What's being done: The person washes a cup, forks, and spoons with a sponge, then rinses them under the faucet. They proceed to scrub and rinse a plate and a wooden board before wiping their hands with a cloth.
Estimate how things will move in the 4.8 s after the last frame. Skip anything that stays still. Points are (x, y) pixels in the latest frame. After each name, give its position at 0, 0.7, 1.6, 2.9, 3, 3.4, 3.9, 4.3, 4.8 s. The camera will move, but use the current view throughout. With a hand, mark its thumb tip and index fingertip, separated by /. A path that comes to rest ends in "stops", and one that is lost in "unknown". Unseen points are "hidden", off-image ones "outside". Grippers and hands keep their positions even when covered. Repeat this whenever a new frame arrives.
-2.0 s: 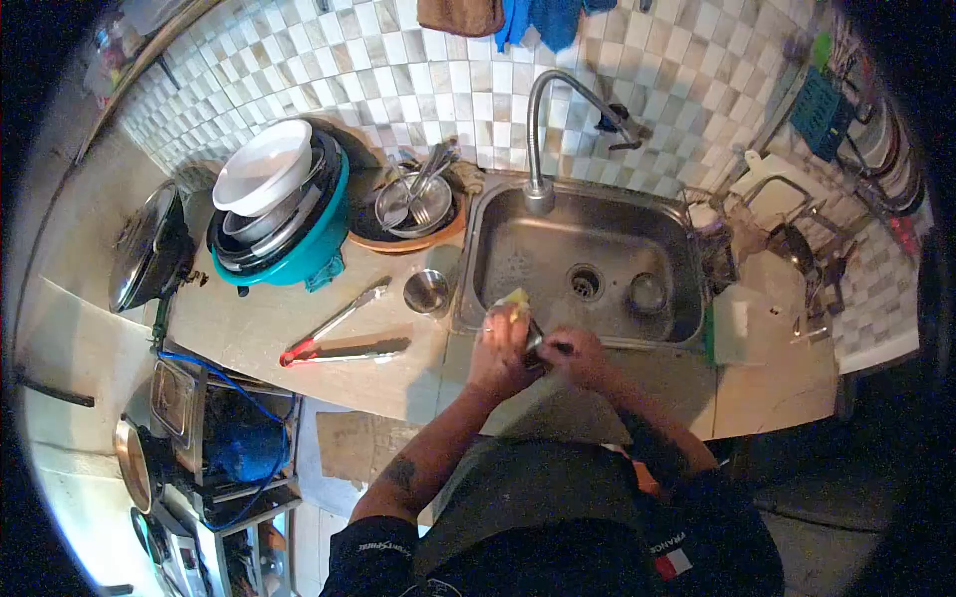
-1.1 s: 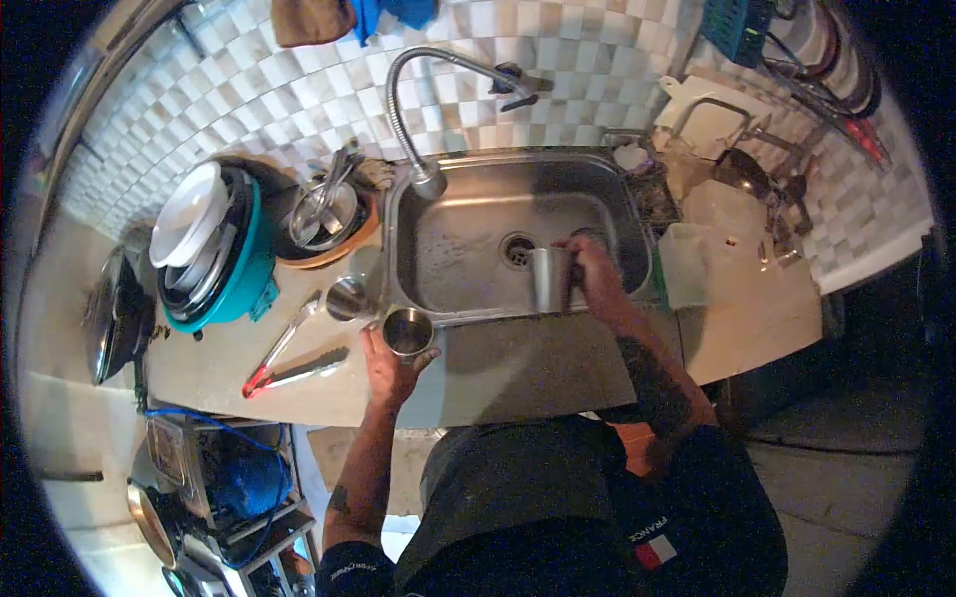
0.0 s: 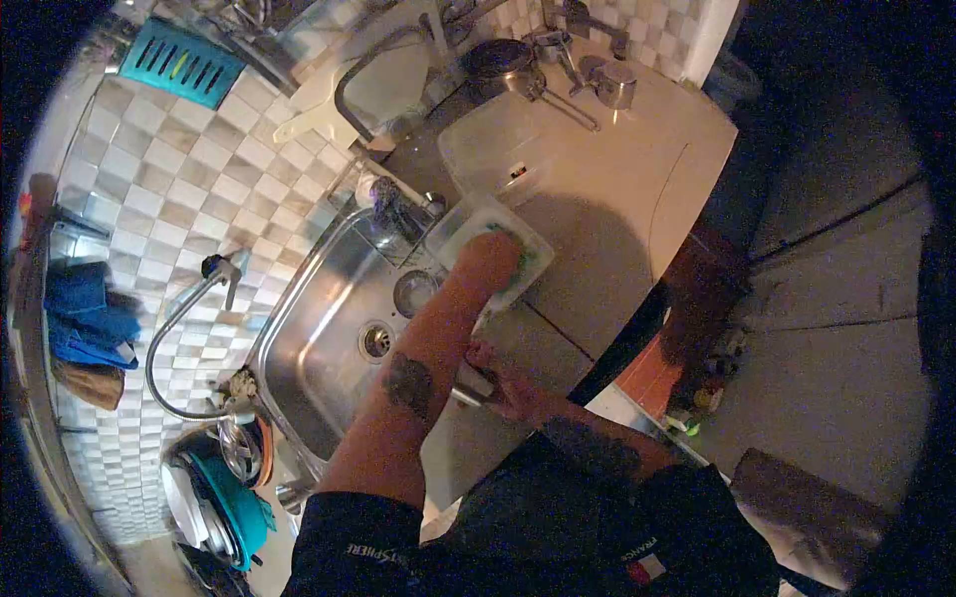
yellow and green sponge: (515, 257) (328, 412) (328, 384) (291, 471) (266, 503) (322, 529) (319, 453) (324, 434) (330, 413)
steel cup: (474, 384) (365, 399) (377, 374) (402, 294) stops
steel cup: (342, 513) (342, 513) (342, 513) (342, 513) (342, 513) (344, 507) (346, 413) (403, 405) (381, 357)
left hand: (502, 264)/(505, 252) (372, 416)/(355, 397) (321, 373)/(329, 371) (267, 466)/(277, 470) (250, 496)/(261, 496) (325, 526)/(309, 516) (308, 447)/(300, 428) (353, 422)/(349, 411) (327, 421)/(318, 405)
right hand: (477, 348)/(459, 345) (336, 388)/(340, 393) (366, 396)/(372, 363) (384, 314)/(383, 274) (341, 380)/(328, 341) (352, 527)/(320, 508) (304, 429)/(318, 432) (363, 425)/(366, 418) (366, 408)/(361, 369)

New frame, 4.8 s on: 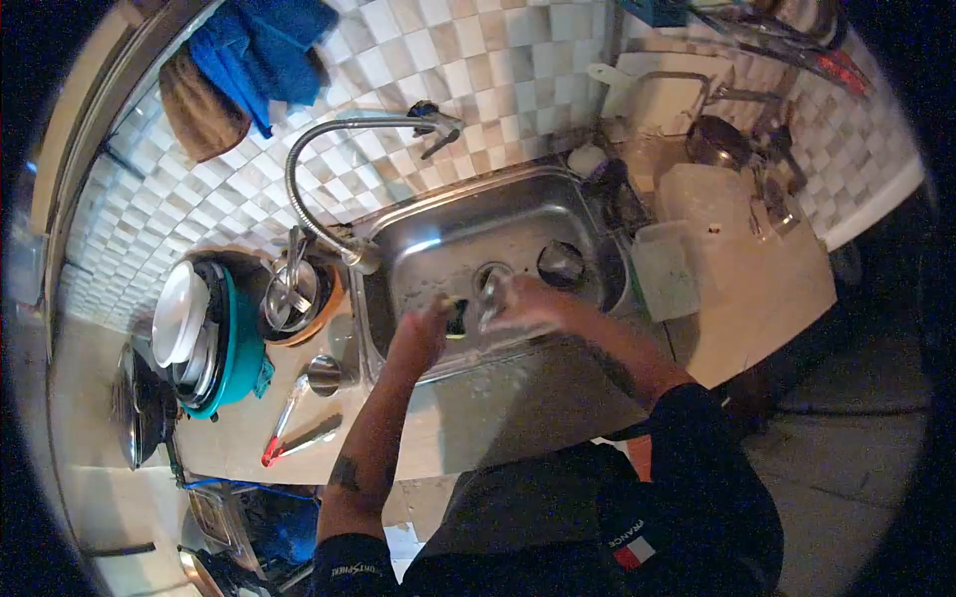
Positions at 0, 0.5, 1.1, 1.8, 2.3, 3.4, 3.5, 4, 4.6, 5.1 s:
yellow and green sponge: (453, 316) (308, 379) (433, 364) (459, 329) (389, 359) (321, 429) (316, 429) (493, 314) (661, 289) (505, 283)
steel cup: (494, 298) (536, 219) stops
steel cup: (327, 373) (327, 373) (439, 344) (475, 326) (443, 283) hidden hidden (494, 232) stops
bunch of steel forks and spoons: (293, 275) (293, 275) (293, 275) (293, 275) (293, 275) (265, 291) (262, 290) (492, 348) (635, 352) (557, 315)
left hand: (443, 323)/(443, 302) (303, 376)/(300, 378) (431, 358)/(437, 353) (473, 344)/(473, 340) (390, 354)/(375, 340) (317, 425)/(313, 414) (314, 428)/(309, 415) (485, 340)/(486, 288) (662, 288)/(670, 278) (503, 291)/(500, 275)
right hand: (492, 333)/(500, 296) (512, 236)/(529, 190) (428, 333)/(431, 314) (488, 358)/(466, 303) (445, 304)/(430, 265) (263, 281)/(265, 282) (278, 301)/(279, 296) (463, 345)/(468, 344) (619, 335)/(613, 336) (536, 314)/(529, 320)

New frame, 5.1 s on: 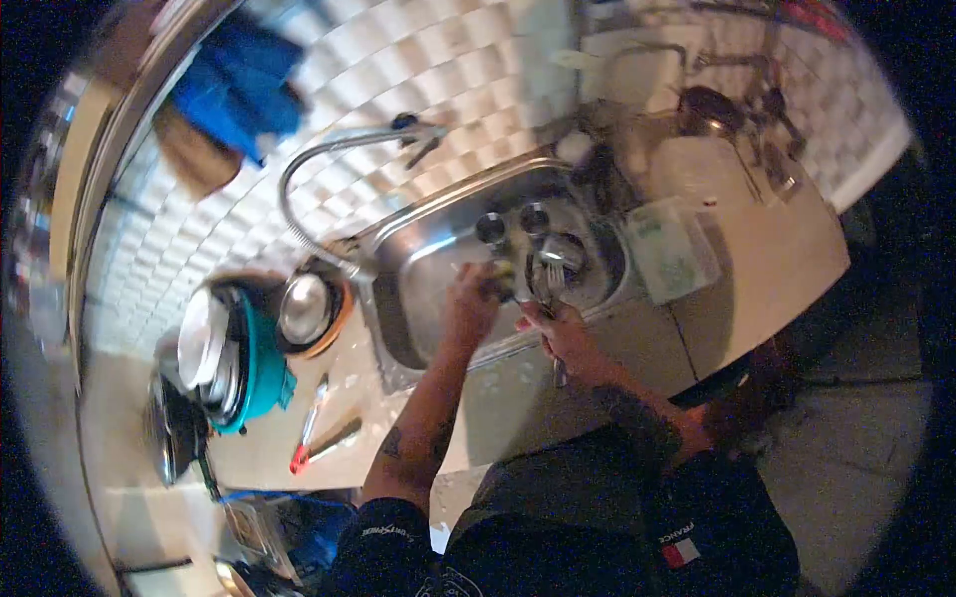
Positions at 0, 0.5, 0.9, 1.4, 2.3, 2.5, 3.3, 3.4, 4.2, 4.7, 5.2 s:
yellow and green sponge: (497, 279) (425, 325) (412, 323) (425, 312) (521, 244) (522, 281) (394, 325) (396, 323) (411, 326) (482, 347) (478, 302)
bunch of steel forks and spoons: (550, 306) (483, 322) (490, 324) (493, 316) (569, 286) (556, 282) (486, 332) (484, 340) (495, 351) (509, 332) (561, 315)
left hand: (497, 287)/(492, 272) (429, 321)/(424, 312) (412, 314)/(410, 307) (430, 304)/(442, 309) (506, 207)/(515, 222) (505, 234)/(525, 243) (404, 311)/(415, 315) (401, 311)/(410, 311) (421, 315)/(426, 317) (473, 333)/(483, 325) (481, 293)/(479, 295)
right hand: (528, 307)/(524, 313) (452, 340)/(469, 355) (458, 347)/(459, 343) (461, 341)/(463, 340) (560, 284)/(555, 288) (539, 277)/(539, 287) (475, 349)/(463, 330) (482, 355)/(459, 334) (505, 372)/(478, 344) (502, 348)/(494, 323) (560, 330)/(565, 319)

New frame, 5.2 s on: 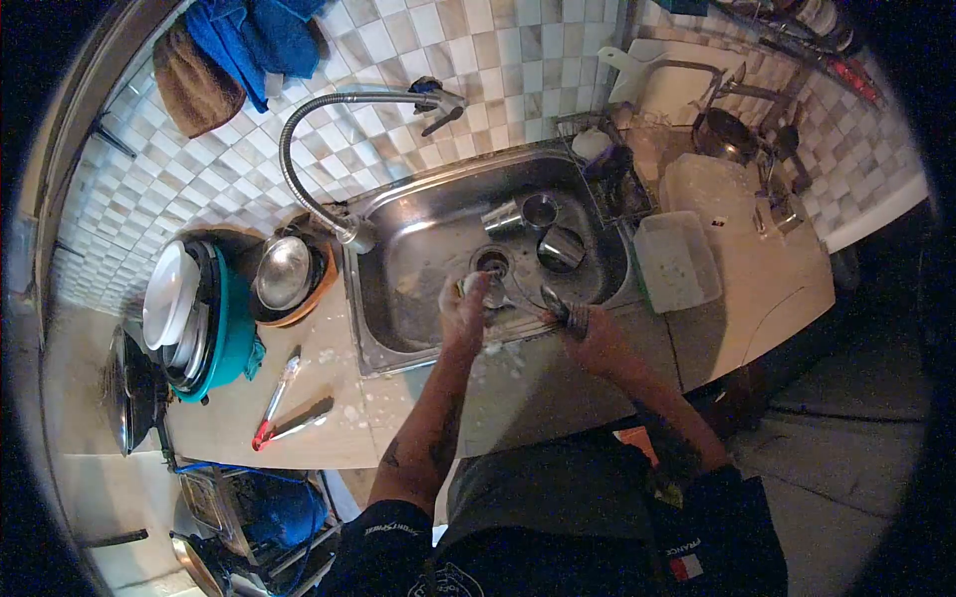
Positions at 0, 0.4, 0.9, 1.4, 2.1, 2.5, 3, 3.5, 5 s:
yellow and green sponge: (481, 288) (471, 291) (565, 250) (520, 264) (438, 311) (424, 308) (432, 311) (467, 337) (543, 280)
bunch of steel forks and spoons: (562, 312) (554, 316) (635, 316) (544, 295) (491, 324) (488, 333) (500, 333) (488, 335) (608, 319)
left hand: (486, 279)/(481, 280) (482, 277)/(488, 283) (562, 214)/(559, 215) (520, 234)/(512, 219) (447, 303)/(450, 306) (420, 281)/(424, 294) (433, 289)/(447, 297) (442, 300)/(457, 301) (548, 254)/(545, 247)
right hand: (564, 327)/(568, 316) (547, 332)/(548, 317) (612, 327)/(606, 312) (527, 309)/(528, 309) (494, 344)/(492, 326) (495, 347)/(490, 330) (512, 353)/(508, 335) (497, 355)/(493, 335) (592, 319)/(580, 320)

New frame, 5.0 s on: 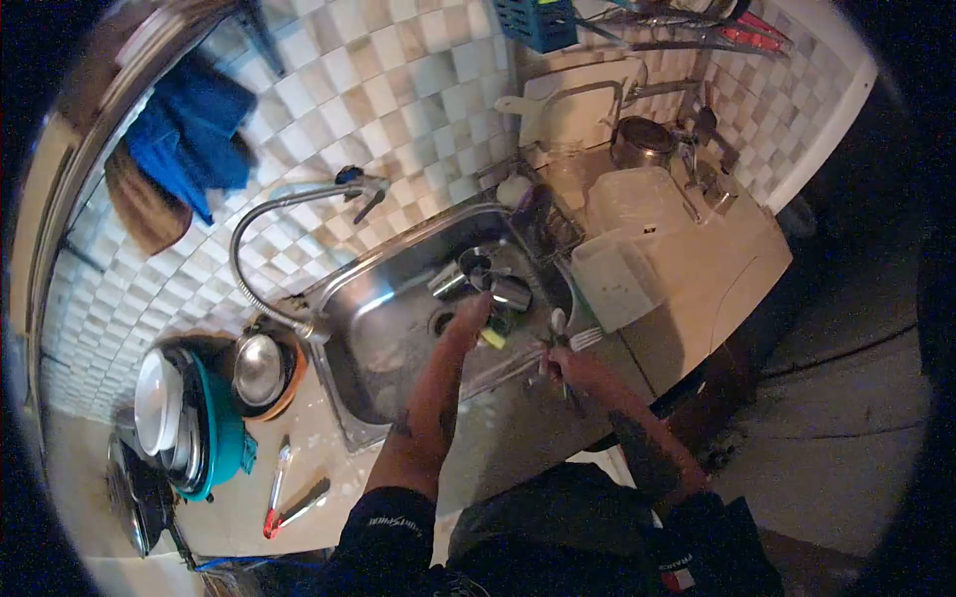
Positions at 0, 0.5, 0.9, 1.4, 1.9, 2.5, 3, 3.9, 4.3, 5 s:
yellow and green sponge: (493, 331) (519, 315) (591, 245) (620, 281) (424, 341) (395, 381) (403, 370) (399, 381) (389, 378) (476, 374)
bunch of steel forks and spoons: (565, 351) (544, 342) (561, 370) (579, 368) (468, 358) (426, 381) (440, 382) (442, 390) (460, 394) (484, 341)
left hand: (492, 306)/(489, 300) (505, 285)/(516, 291) (585, 256)/(578, 237) (615, 283)/(617, 279) (429, 356)/(429, 341) (385, 369)/(388, 359) (390, 358)/(397, 360) (390, 366)/(398, 382) (391, 361)/(397, 379) (491, 360)/(485, 358)
right hand: (549, 355)/(539, 358) (525, 328)/(525, 354) (546, 373)/(544, 382) (560, 362)/(556, 370) (449, 359)/(438, 358) (406, 385)/(415, 395) (423, 387)/(428, 397) (426, 398)/(433, 413) (441, 399)/(448, 414) (487, 348)/(488, 347)

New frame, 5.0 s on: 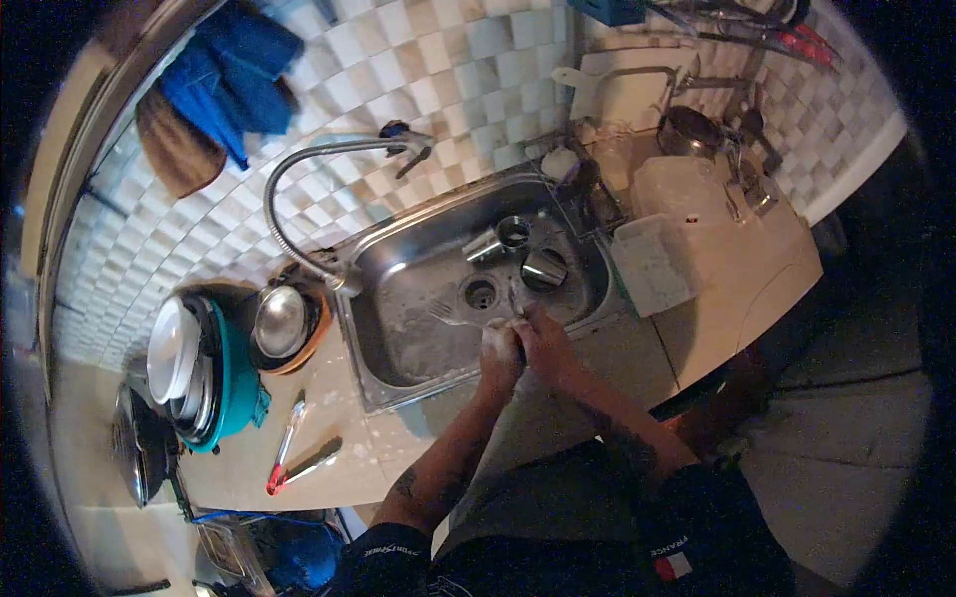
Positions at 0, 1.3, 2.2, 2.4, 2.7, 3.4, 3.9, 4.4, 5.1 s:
yellow and green sponge: (508, 343) (454, 320) (418, 334) (426, 326) (415, 322) (393, 333) (392, 351) (368, 352) (518, 367)
bunch of steel forks and spoons: (520, 310) (499, 329) (467, 343) (467, 343) (468, 343) (473, 349) (476, 365) (483, 379) (509, 333)
left hand: (525, 330)/(518, 328) (450, 302)/(459, 312) (423, 330)/(416, 317) (427, 332)/(419, 319) (423, 329)/(409, 319) (408, 329)/(399, 331) (386, 336)/(396, 336) (384, 344)/(377, 334) (518, 346)/(519, 351)
right hand: (523, 317)/(523, 317) (495, 330)/(499, 316) (457, 348)/(462, 350) (467, 348)/(460, 347) (466, 346)/(461, 348) (469, 355)/(466, 363) (457, 375)/(450, 378) (463, 380)/(455, 394) (509, 333)/(518, 328)

